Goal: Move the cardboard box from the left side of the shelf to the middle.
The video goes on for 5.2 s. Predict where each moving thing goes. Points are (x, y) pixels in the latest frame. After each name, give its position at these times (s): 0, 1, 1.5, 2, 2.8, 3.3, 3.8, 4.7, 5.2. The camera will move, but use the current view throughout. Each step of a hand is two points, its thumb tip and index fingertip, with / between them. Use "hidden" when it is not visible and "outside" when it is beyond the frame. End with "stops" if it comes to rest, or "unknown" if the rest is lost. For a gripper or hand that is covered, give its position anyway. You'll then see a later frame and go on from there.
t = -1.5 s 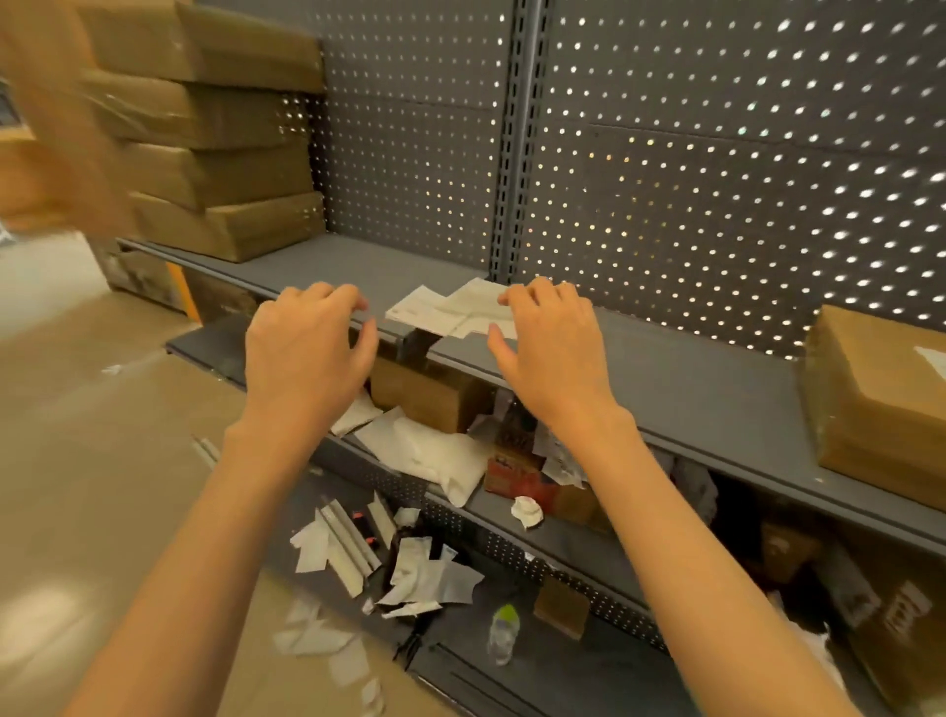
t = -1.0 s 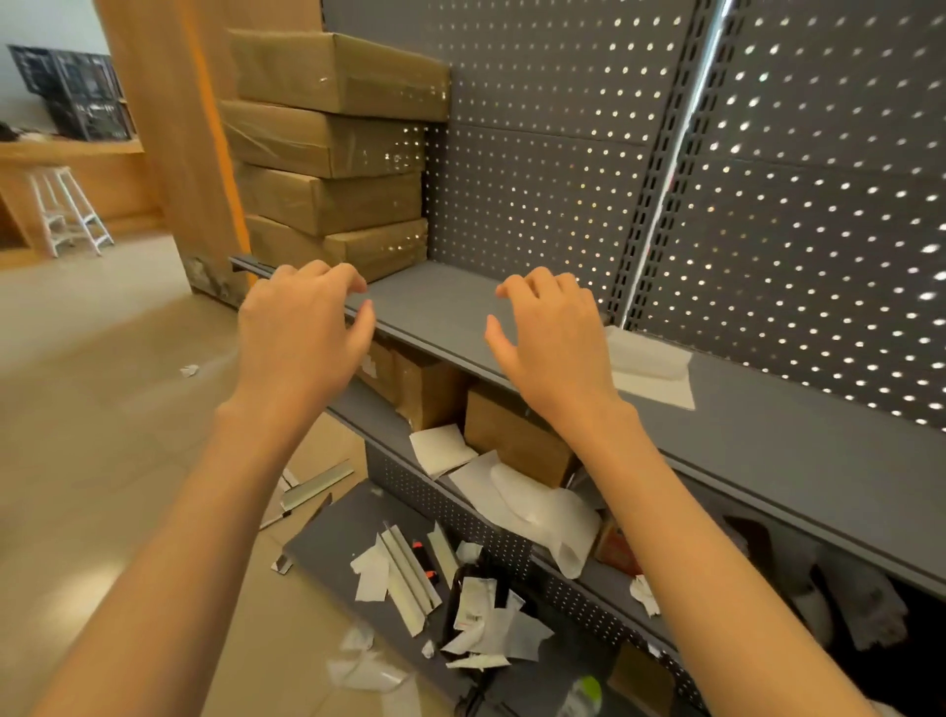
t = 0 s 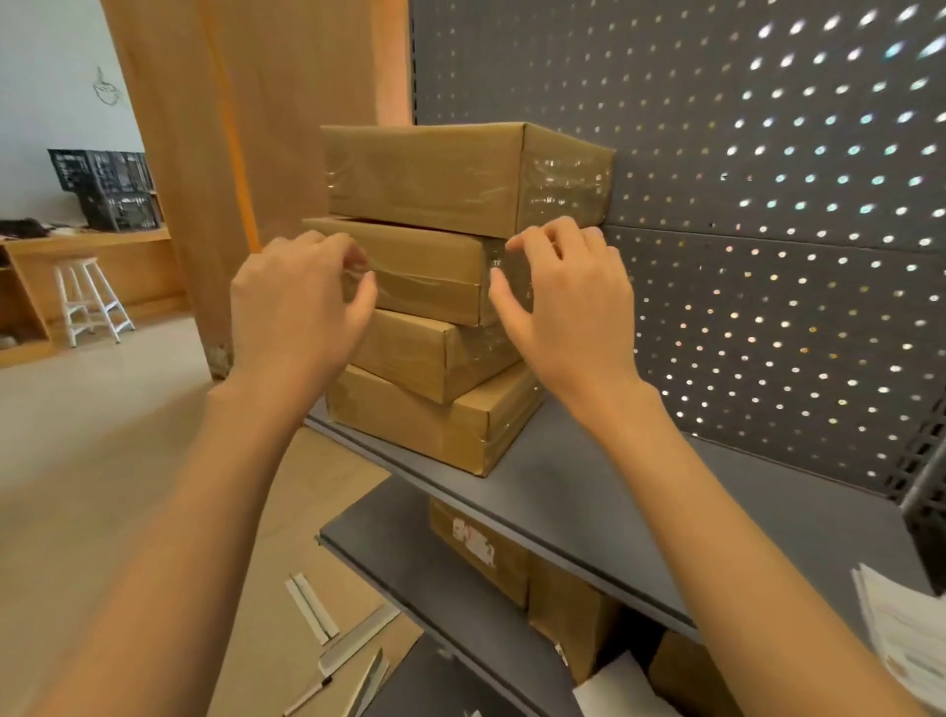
brown cardboard box: (466, 177) (445, 188) (445, 163) (498, 124) (702, 177) (801, 205) (784, 250) (737, 455) (722, 472)
left hand: (365, 258)/(353, 250) (346, 92)/(367, 135) (348, 94)/(351, 109) (382, 86)/(377, 111) (571, 139)/(542, 140) (685, 192)/(636, 180) (685, 243)/(630, 224) (639, 427)/(597, 390) (631, 439)/(596, 409)
right hand: (499, 265)/(519, 252) (497, 95)/(538, 143) (496, 87)/(547, 106) (576, 68)/(644, 78) (914, 165)/outside outside outside (916, 509)/outside (877, 512)/(920, 495)

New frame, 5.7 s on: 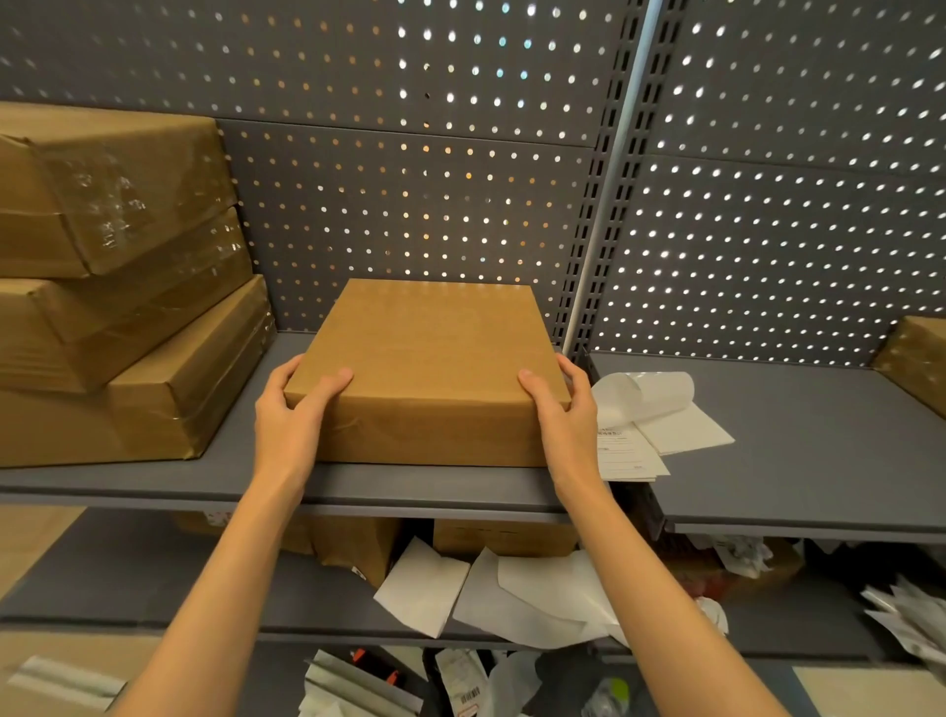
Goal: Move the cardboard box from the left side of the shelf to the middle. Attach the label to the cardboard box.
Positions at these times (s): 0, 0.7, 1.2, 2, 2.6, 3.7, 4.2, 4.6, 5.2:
white printed shipping label: hidden hidden hidden hidden hidden hidden hidden (712, 339) (722, 320)
white label backing paper strip: (661, 409) (661, 409) (661, 409) (652, 408) (668, 374) (695, 352) (710, 369) (737, 399) (700, 392)
left hand: (342, 367)/(308, 345) (407, 363)/(378, 328) (558, 419)/(539, 399) (640, 389)/(623, 371) (653, 362)/(609, 315) (655, 318)/(658, 308) (691, 335)/(700, 323) (724, 363)/(731, 337) (705, 353)/(691, 334)
right hand: (525, 367)/(550, 347) (594, 365)/(607, 342) (698, 435)/(699, 396) (653, 412)/(643, 375) (697, 339)/(677, 333) (752, 310)/(741, 320) (746, 301)/(735, 314) (743, 327)/(732, 310) (773, 312)/(755, 286)

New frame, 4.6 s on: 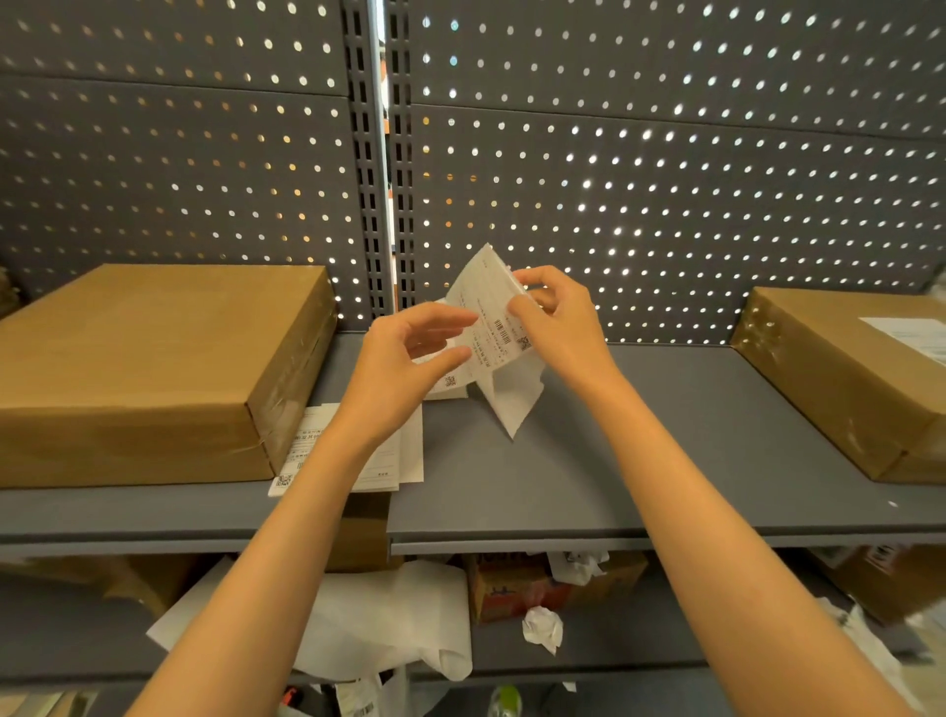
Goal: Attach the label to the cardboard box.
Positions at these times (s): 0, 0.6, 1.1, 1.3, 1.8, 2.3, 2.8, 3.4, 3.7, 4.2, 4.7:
white printed shipping label: (482, 318) (483, 295) (465, 333) (465, 311) (459, 308) (462, 348) (457, 351) (453, 354) (454, 355) (454, 347) (454, 361)
white label backing paper strip: (510, 387) (462, 382) (480, 409) (442, 389) (456, 387) (443, 405) (451, 402) (443, 402) (444, 403) (462, 397) (461, 405)
left hand: (474, 345)/(481, 314) (459, 334)/(451, 313) (450, 302)/(436, 252) (447, 323)/(432, 332) (422, 318)/(417, 315) (433, 335)/(440, 332) (432, 313)/(425, 297) (428, 291)/(427, 276) (428, 290)/(424, 268) (427, 300)/(434, 287) (432, 302)/(433, 289)
right hand: (513, 302)/(502, 283) (541, 283)/(522, 253) (496, 294)/(487, 284) (516, 290)/(507, 279) (505, 323)/(497, 304) (467, 329)/(458, 289) (463, 318)/(460, 323) (456, 313)/(463, 326) (454, 315)/(466, 329) (455, 321)/(464, 328) (444, 315)/(461, 328)

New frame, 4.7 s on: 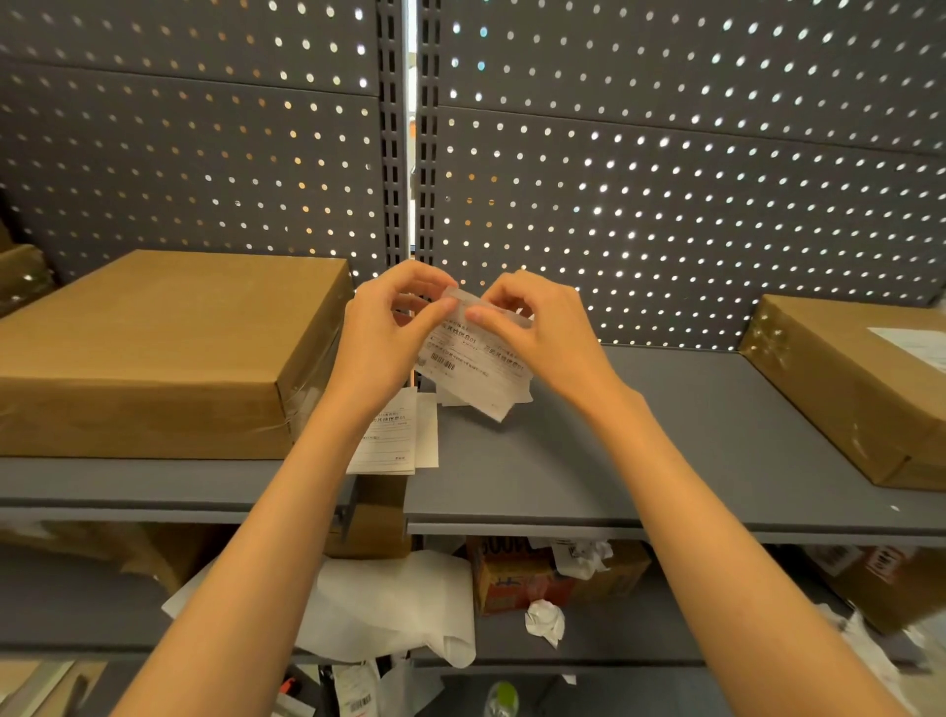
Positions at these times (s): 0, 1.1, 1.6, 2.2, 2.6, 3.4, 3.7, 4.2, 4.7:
white printed shipping label: (473, 352) (440, 333) (435, 306) (408, 262) (357, 226) (361, 259) (387, 294) (314, 318) (169, 247)
white label backing paper strip: (480, 392) (511, 377) (512, 372) (490, 362) (457, 344) (457, 398) stops
left hand: (455, 294)/(456, 281) (392, 262)/(397, 260) (369, 247)/(376, 245) (324, 214)/(331, 213) (266, 171)/(271, 171) (277, 202)/(280, 199) (313, 238)/(313, 231) (225, 264)/(224, 243) (73, 189)/(84, 169)
right hand: (465, 307)/(481, 321) (508, 293)/(500, 293) (507, 305)/(504, 301) (511, 324)/(505, 322) (511, 325)/(503, 325) (525, 368)/(485, 336) (485, 312)/(476, 300) (382, 298)/(395, 285) (240, 230)/(228, 206)

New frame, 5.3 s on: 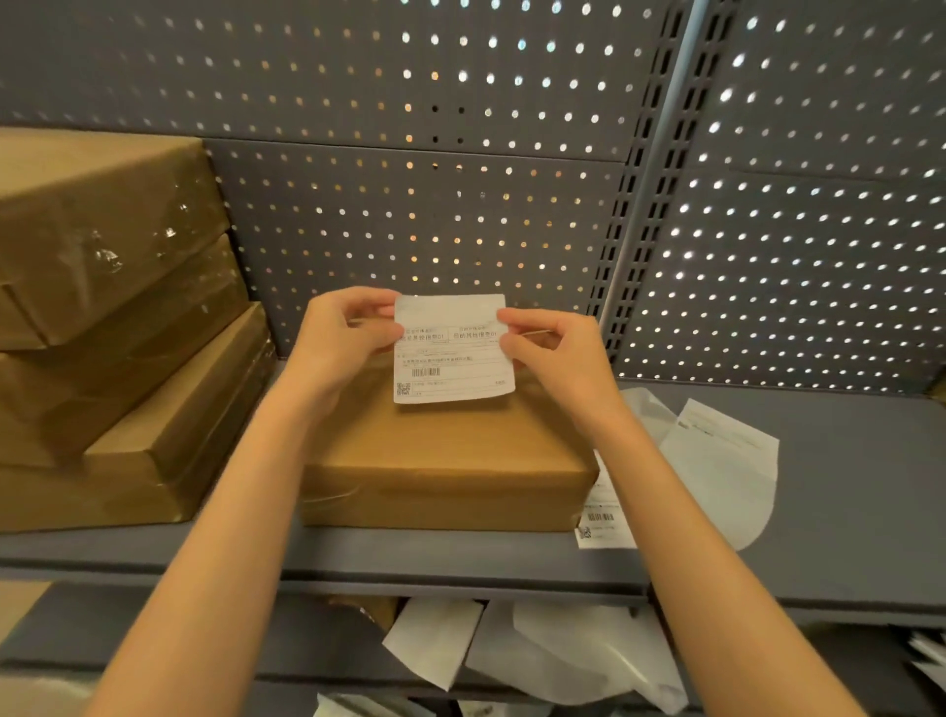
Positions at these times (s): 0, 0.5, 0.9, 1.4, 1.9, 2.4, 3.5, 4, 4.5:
white printed shipping label: (452, 347) (452, 363) (449, 364) (449, 368) stops
left hand: (397, 323)/(406, 296) (403, 339)/(413, 313) (403, 346)/(413, 322) (405, 348)/(416, 323) (406, 347)/(419, 322) (406, 349)/(423, 325) (406, 347)/(417, 337) (388, 328)/(379, 291) (400, 311)/(411, 291)
right hand: (506, 339)/(498, 312) (505, 355)/(497, 335) (502, 356)/(494, 339) (501, 355)/(501, 362) (502, 357)/(510, 354) (499, 360)/(500, 366) (498, 361)/(506, 386) (502, 357)/(504, 355) (510, 335)/(506, 357)

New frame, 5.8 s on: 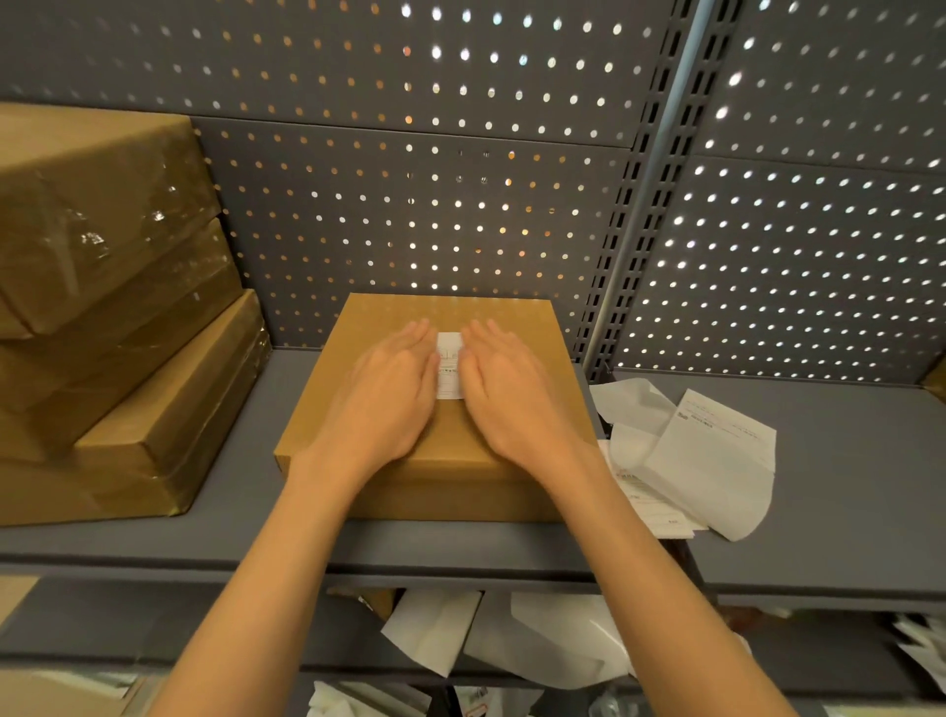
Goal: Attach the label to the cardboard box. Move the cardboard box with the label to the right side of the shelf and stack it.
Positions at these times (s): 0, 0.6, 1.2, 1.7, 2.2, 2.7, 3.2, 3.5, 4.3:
brown cardboard box: (442, 407) (442, 407) (442, 407) (442, 407) (442, 407) (444, 409) (448, 371) (470, 337) outside
white printed shipping label: (449, 365) (450, 367) (450, 367) (450, 367) (450, 367) (451, 369) (456, 339) (478, 328) outside
left hand: (432, 350)/(432, 325) (399, 379)/(400, 350) (435, 399)/(436, 362) (389, 403)/(386, 360) (372, 388)/(343, 334) (355, 383)/(335, 384) (338, 370)/(323, 343) (346, 377)/(311, 322) (730, 418)/(699, 336)
right hand: (465, 348)/(465, 323) (505, 375)/(502, 368) (442, 401)/(442, 373) (515, 405)/(512, 371) (528, 384)/(539, 341) (534, 405)/(545, 393) (556, 400)/(582, 367) (580, 422)/(637, 365) outside

